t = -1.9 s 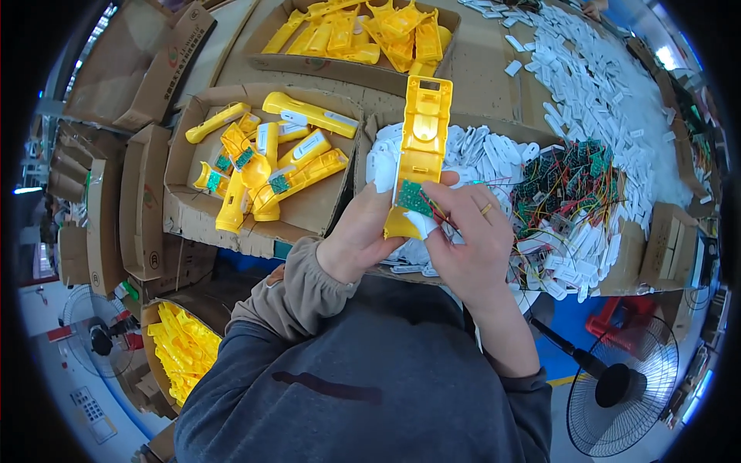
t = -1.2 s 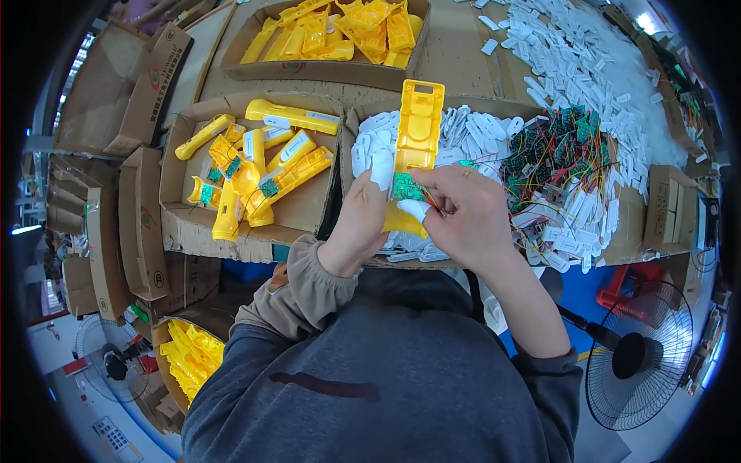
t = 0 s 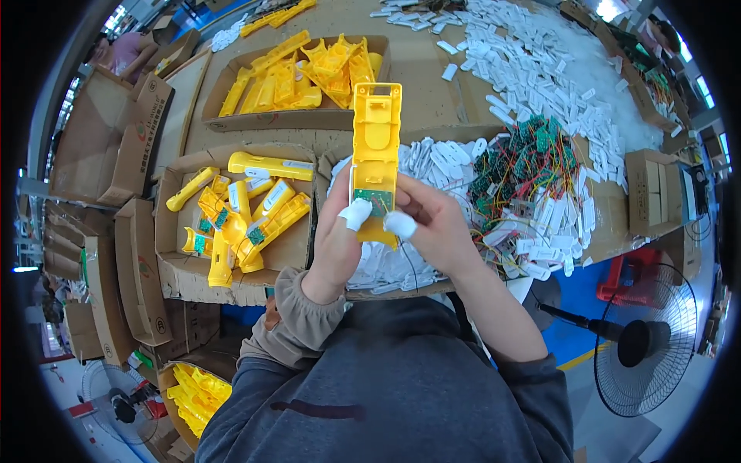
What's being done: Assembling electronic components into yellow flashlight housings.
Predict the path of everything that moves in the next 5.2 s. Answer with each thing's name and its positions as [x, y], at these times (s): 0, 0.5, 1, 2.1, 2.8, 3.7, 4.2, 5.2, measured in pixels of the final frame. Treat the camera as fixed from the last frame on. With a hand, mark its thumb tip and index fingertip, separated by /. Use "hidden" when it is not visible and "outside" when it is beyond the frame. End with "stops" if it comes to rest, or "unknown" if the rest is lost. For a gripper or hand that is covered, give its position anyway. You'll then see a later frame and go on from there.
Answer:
yellow flashlight housing: [375, 162] [420, 154] [378, 143] [393, 176] [359, 239] hidden hidden [213, 182]
green circuit board with wires: [373, 203] [372, 192] [371, 183] [379, 221] hidden hidden hidden [202, 181]
white plastic switch cover: hidden [382, 198] hidden [367, 216] [336, 270] hidden hidden hidden
yellow flashlight housing: hidden hidden hidden hidden hidden hidden [223, 188] [385, 223]
left hand: [365, 203]/[374, 163] [384, 216]/[387, 170] [362, 182]/[380, 152] [385, 232]/[383, 180] [363, 288]/[353, 251] [343, 58]/[358, 49] [233, 209]/[245, 157] [368, 219]/[379, 191]
right hand: [384, 216]/[381, 174] [393, 212]/[391, 180] [386, 193]/[380, 160] [427, 154]/[420, 142] [376, 215]/[360, 190] [392, 283]/[372, 267] [405, 263]/[399, 246] [423, 260]/[406, 229]

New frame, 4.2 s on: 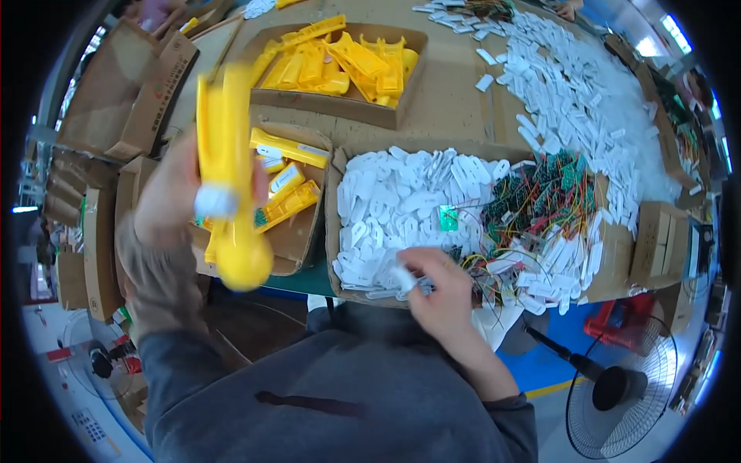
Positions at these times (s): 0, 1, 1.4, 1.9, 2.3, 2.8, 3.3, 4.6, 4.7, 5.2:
yellow flashlight housing: [232, 174] [396, 233] [387, 221] [385, 230] [365, 227] [331, 204] [338, 199] [420, 210] [418, 210] [384, 177]
white plastic switch cover: hidden [415, 247] [402, 244] [389, 260] [370, 244] [346, 241] [348, 216] [383, 232] [382, 237] [375, 235]
green circuit board with wires: [449, 218] [449, 218] [449, 218] [449, 218] [426, 223] [393, 230] [395, 232] [393, 252] [390, 254] [378, 217]
left hand: [239, 201]/[261, 141] [380, 227]/[395, 198] [373, 213]/[384, 186] [375, 220]/[384, 195] [395, 264]/[386, 208] [379, 249]/[359, 193] [375, 229]/[362, 192] [382, 255]/[406, 207] [379, 260]/[401, 211] [359, 198]/[390, 176]
right hand: [408, 276]/[405, 257] [426, 276]/[417, 243] [408, 257]/[402, 229] [392, 254]/[392, 254] [470, 215]/[451, 196] [395, 245]/[393, 214] [421, 246]/[403, 218] [409, 253]/[408, 221] [401, 255]/[398, 228] [386, 245]/[391, 203]

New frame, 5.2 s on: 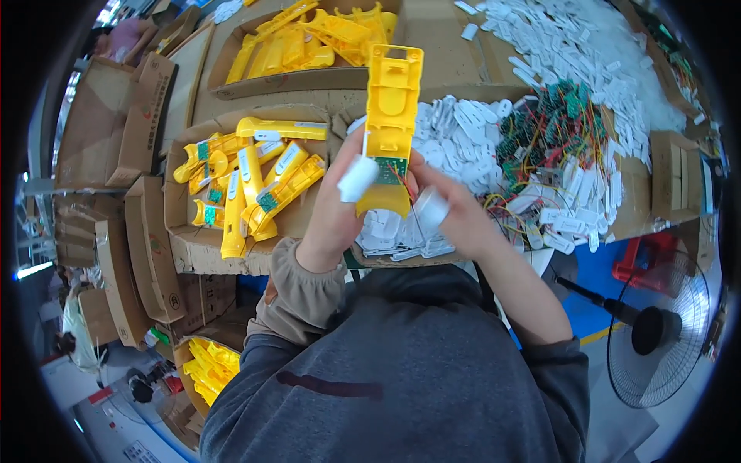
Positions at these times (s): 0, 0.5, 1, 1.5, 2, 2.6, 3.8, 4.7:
yellow flashlight housing: [389, 130] [348, 126] [400, 159] [425, 183] hidden hidden hidden [244, 161]
white plastic switch cover: [390, 192] [384, 193] [379, 193] [392, 219] hidden hidden hidden hidden
green circuit board with wires: [390, 171] [344, 164] [390, 202] hidden hidden hidden hidden [221, 161]
yellow flashlight housing: [340, 30] [340, 30] [340, 30] [340, 30] [340, 30] [342, 5] [399, 176] [329, 161]
white plastic switch cover: hidden hidden hidden hidden hidden hidden [411, 198] [353, 190]
left hand: [366, 152]/[395, 128] [300, 137]/[348, 129] [395, 209]/[391, 166] [419, 243]/[412, 197] [242, 186]/[226, 140] [310, 23]/outside [419, 187]/[419, 160] [393, 193]/[362, 139]
right hand: [403, 198]/[401, 156] [500, 160]/[495, 117] [445, 117]/[442, 110] [455, 138]/[437, 119] [427, 218]/[428, 187] [459, 199]/[449, 179] [421, 208]/[426, 197] [418, 184]/[400, 157]

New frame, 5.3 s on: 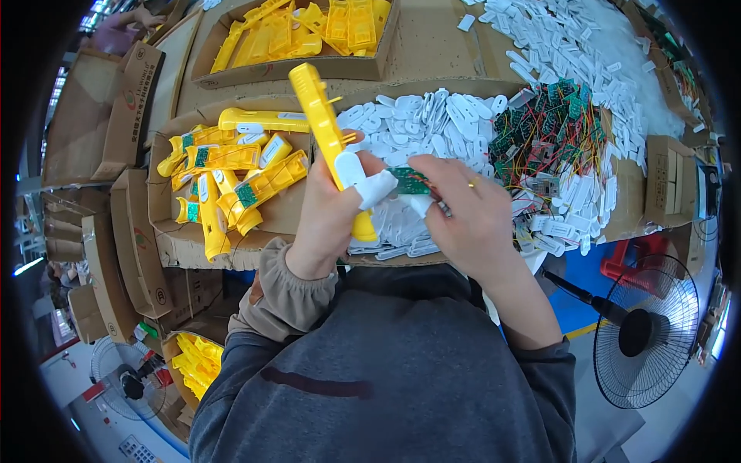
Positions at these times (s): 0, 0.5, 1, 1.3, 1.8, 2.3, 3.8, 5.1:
yellow flashlight housing: [331, 150] [385, 149] [387, 142] [405, 130] [446, 156] [430, 144] [436, 169] hidden
white plastic switch cover: [348, 170] [363, 179] [374, 162] [380, 152] [412, 183] [396, 180] [410, 206] hidden
green circuit board with wires: [410, 181] [384, 190] [389, 188] [397, 170] hidden hidden hidden hidden
left hand: [383, 174]/[368, 143] [359, 160]/[398, 151] [367, 163]/[396, 151] [387, 174]/[395, 134] [409, 211]/[412, 163] [394, 206]/[397, 157] [408, 234]/[405, 175] [304, 30]/[315, 8]
right hand: [436, 194]/[414, 161] [412, 205]/[394, 179] [419, 198]/[398, 173] [432, 188]/[423, 152] [418, 194]/[419, 167] [398, 189]/[399, 158] [468, 143]/[469, 126] outside

